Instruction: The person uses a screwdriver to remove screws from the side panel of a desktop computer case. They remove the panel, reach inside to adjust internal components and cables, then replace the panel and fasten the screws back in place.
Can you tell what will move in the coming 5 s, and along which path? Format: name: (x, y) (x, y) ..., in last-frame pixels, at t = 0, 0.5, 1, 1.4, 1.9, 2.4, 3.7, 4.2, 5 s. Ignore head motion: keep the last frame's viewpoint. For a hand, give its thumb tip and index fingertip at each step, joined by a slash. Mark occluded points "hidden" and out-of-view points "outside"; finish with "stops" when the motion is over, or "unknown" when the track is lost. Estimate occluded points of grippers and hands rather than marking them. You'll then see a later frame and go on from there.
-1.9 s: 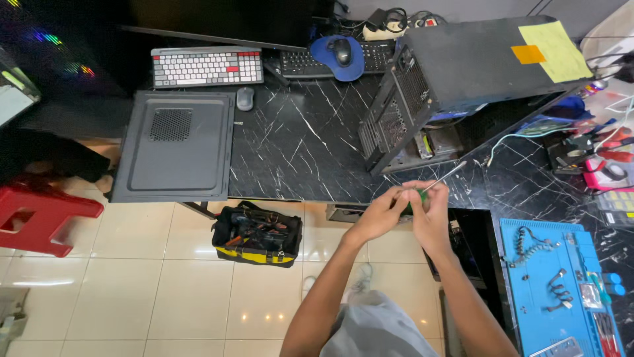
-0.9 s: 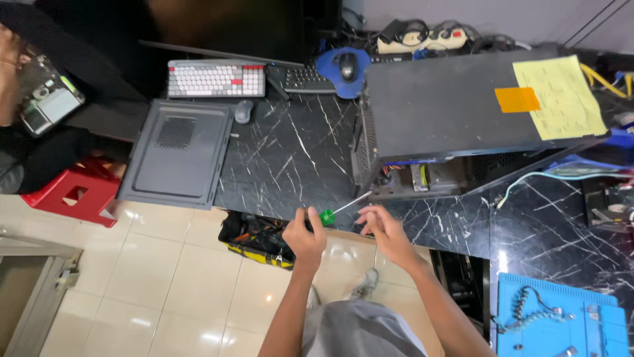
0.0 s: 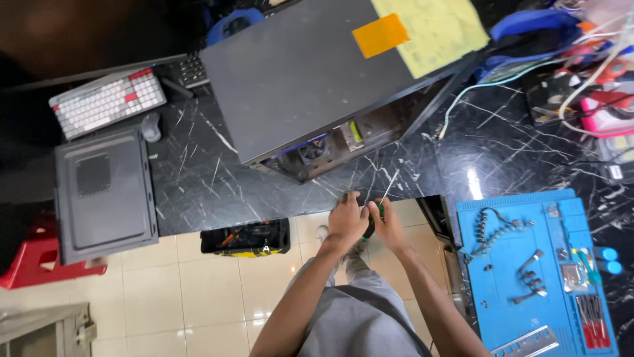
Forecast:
green and black screwdriver: (380, 207) (397, 191) (402, 177) (411, 162) (437, 98) (446, 82) (432, 121) (423, 122) (427, 17)
black desktop computer case: (342, 89) (337, 72) (331, 54) (319, 49) (321, 48) (341, 59) (345, 75) (338, 67) (342, 37)
left hand: (366, 209)/(358, 196) (358, 113)/(334, 85) (298, 31)/outside (278, 3)/outside (283, 14)/outside (333, 67)/(313, 34) (246, 131)/(214, 121) (218, 110)/(193, 88) (307, 140)/(301, 143)
right hand: (370, 203)/(372, 202) (386, 187)/(385, 189) (390, 177)/(391, 176) (397, 161)/(402, 164) (413, 90)/(436, 70) (415, 70)/(441, 76) (412, 109)/(432, 109) (402, 102)/(422, 114) (409, 22)/(423, 15)

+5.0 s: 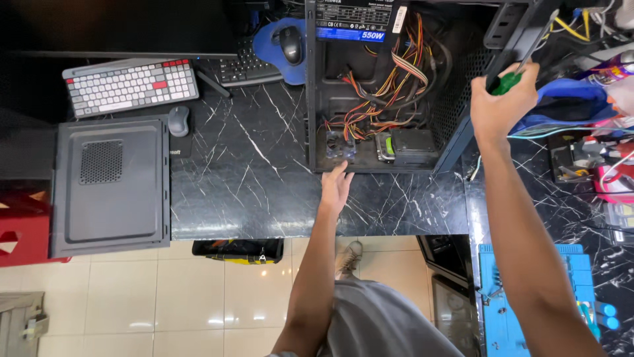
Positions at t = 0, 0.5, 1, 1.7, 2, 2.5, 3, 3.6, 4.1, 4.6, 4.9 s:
green and black screwdriver: (509, 81) (507, 58) (509, 65) (501, 102) (490, 105) (480, 101) (463, 157) (353, 263) (345, 258) stops
black desktop computer case: (406, 74) (407, 69) (412, 74) (398, 119) (393, 128) stops
left hand: (345, 165)/(338, 167) (355, 160)/(352, 155) (351, 166)/(347, 166) (351, 205)/(348, 206) (342, 203)/(351, 200) (355, 196)/(340, 200) (323, 206)/(336, 207) (324, 208)/(349, 190) stops
right hand: (487, 80)/(507, 79) (484, 59)/(504, 56) (482, 67)/(504, 65) (468, 110)/(493, 104) (460, 120)/(483, 111) (454, 117)/(473, 107) (437, 147)/(445, 156) (348, 258)/(344, 249) (345, 252)/(339, 240) stops

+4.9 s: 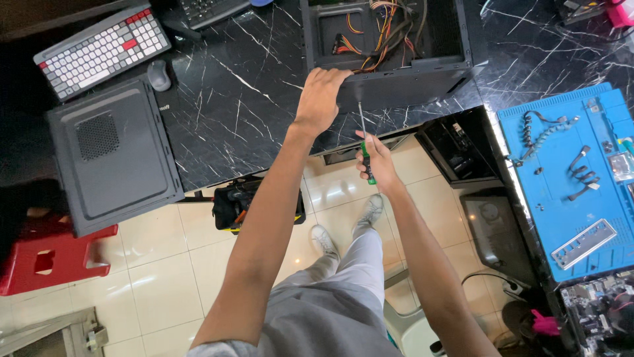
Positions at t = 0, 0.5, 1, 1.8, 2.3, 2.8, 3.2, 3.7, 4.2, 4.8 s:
left hand: (329, 99)/(350, 74) (328, 97)/(350, 73) (329, 98)/(350, 74) (369, 124)/(362, 130) (370, 123)/(372, 127) (359, 118)/(368, 121) (368, 119)/(365, 123) (368, 119)/(362, 123) (362, 110)/(365, 117) (371, 112)/(366, 115)
right hand: (369, 136)/(356, 132) (372, 132)/(357, 127) (361, 132)/(351, 138) (372, 145)/(370, 146) (364, 154)/(372, 159) (361, 150)/(356, 158) (359, 146)/(368, 152) (358, 158)/(380, 156) (355, 153)/(369, 157) (353, 158)/(365, 154)

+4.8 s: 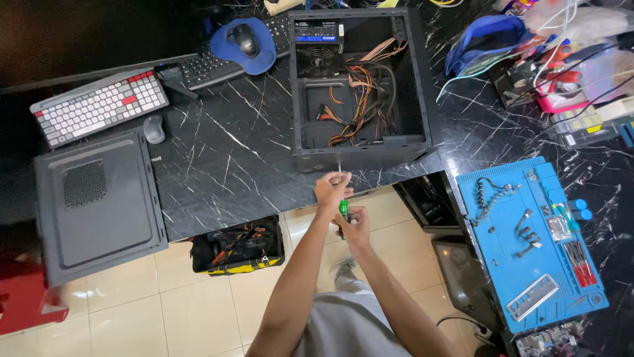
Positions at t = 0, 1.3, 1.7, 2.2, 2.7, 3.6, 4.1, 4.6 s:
green and black screwdriver: (344, 204) (345, 203) (344, 204) (341, 205) (343, 207) (357, 211) stops
left hand: (352, 174)/(347, 174) (354, 178)/(346, 177) (339, 177)/(345, 174) (335, 169)/(338, 168) (338, 178)/(337, 172) (347, 140)/(346, 145) (340, 136)/(334, 128) (340, 146)/(338, 139)
right hand: (335, 213)/(346, 209) (337, 206)/(348, 204) (353, 201)/(345, 206) (349, 206)/(344, 195) (336, 212)/(351, 196) (343, 211)/(347, 212) (342, 214)/(346, 214) (345, 216)/(348, 215)

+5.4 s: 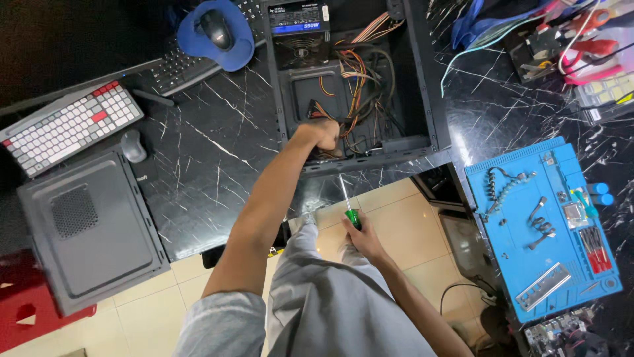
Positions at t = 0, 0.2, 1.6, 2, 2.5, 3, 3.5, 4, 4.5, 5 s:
left hand: (332, 149)/(332, 145) (342, 152)/(338, 150) (332, 152)/(328, 153) (339, 152)/(335, 158) (338, 152)/(333, 157) (336, 152)/(326, 157) stops
right hand: (342, 218)/(344, 222) (336, 217)/(341, 222) (354, 201)/(335, 211) (358, 205)/(345, 220) (353, 216)/(347, 207) (349, 216)/(336, 221) (353, 213)/(343, 230) (343, 214)/(344, 214) (341, 219)/(351, 206) (344, 215)/(349, 205)

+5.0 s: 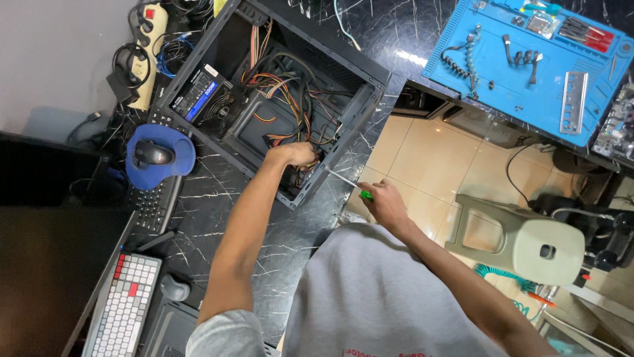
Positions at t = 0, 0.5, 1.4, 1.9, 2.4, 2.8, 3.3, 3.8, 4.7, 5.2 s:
green and black screwdriver: (365, 193) (364, 196) (359, 192) (358, 195) (360, 196) (362, 198) (361, 199) (360, 199) (369, 188) (335, 188)
right hand: (361, 199)/(357, 187) (364, 204)/(355, 186) (367, 210)/(354, 186) (353, 195)/(351, 193) (352, 202)/(352, 189) (353, 204)/(352, 188) (350, 208)/(348, 186) (353, 207)/(349, 188) (348, 192)/(350, 189) (335, 165)/(327, 178)

